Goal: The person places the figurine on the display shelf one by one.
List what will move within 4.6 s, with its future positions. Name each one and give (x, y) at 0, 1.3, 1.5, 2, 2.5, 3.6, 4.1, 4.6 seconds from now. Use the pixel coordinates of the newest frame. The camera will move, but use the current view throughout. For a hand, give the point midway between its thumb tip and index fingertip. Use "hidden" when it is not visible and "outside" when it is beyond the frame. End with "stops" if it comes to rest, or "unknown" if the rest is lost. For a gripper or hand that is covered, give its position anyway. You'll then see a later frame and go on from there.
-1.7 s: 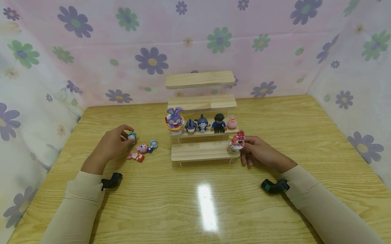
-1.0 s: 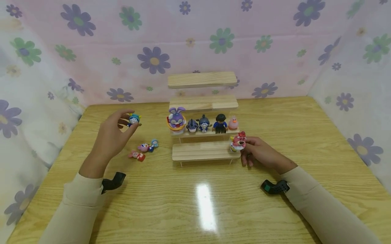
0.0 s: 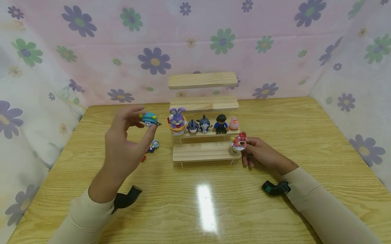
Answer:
teal-hatted figurine: (150, 120) (184, 124) (189, 125) (199, 127) (213, 128) (224, 138) (221, 140) (221, 143)
left hand: (151, 117) (190, 125) (194, 125) (206, 128) (220, 129) (231, 138) (228, 141) (227, 145)

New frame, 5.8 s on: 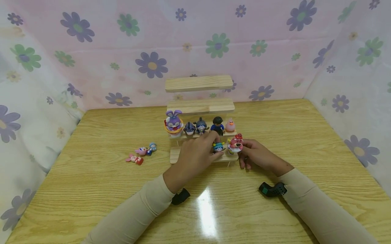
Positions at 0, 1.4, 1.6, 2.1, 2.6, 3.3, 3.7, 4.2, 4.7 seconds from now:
left hand: (224, 149) (183, 154) (169, 148) (145, 130) (146, 134) (156, 143) (157, 145) (157, 148) (157, 149)

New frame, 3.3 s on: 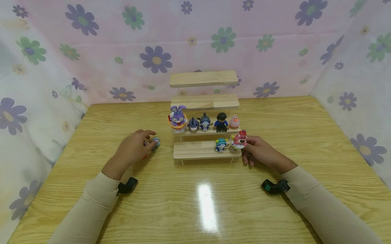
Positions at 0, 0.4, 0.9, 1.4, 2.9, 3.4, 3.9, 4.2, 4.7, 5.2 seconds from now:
small light-blue figurine: (156, 142) (156, 141) (158, 144) (158, 144) (156, 133) (159, 132) (179, 136) (192, 136) (206, 137) (209, 144)
left hand: (160, 139) (160, 140) (160, 144) (160, 144) (160, 134) (164, 133) (185, 139) (198, 139) (211, 140) (215, 146)

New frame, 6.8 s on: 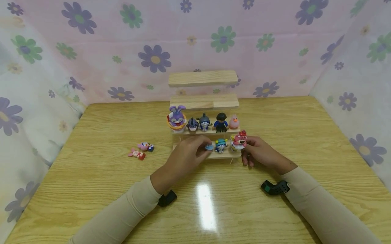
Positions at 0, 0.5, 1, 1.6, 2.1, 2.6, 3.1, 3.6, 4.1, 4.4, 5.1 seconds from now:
pink-hatted figurine: (145, 146) (145, 146) (145, 146) (145, 146) (145, 146) (145, 146) (144, 147) (144, 146) (144, 143) (145, 142) (144, 136)
left hand: (215, 148) (215, 148) (206, 151) (180, 148) (155, 136) (147, 140) (148, 146) (149, 146) (152, 142) (153, 141) (153, 135)

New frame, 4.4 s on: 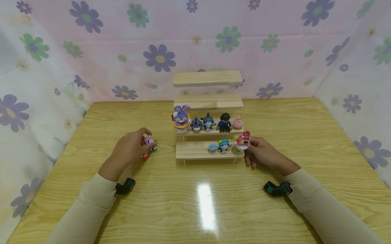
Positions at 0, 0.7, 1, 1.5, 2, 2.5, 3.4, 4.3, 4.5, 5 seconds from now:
pink-hatted figurine: (150, 141) (150, 135) (151, 134) (151, 130) (153, 126) (153, 125) (168, 125) (191, 129) (194, 131) (197, 137)
left hand: (156, 140) (157, 134) (158, 132) (157, 129) (157, 124) (157, 123) (173, 124) (196, 129) (200, 132) (203, 137)

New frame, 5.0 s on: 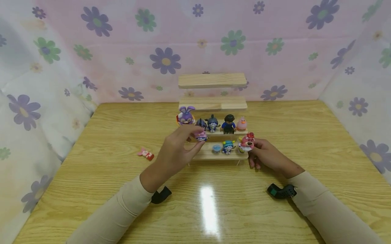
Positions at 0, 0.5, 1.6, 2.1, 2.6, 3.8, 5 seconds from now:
pink-hatted figurine: (201, 137) (203, 142) (203, 146) stops
left hand: (207, 137) (210, 143) (210, 146) (209, 146) (208, 145) (162, 135) (152, 152)

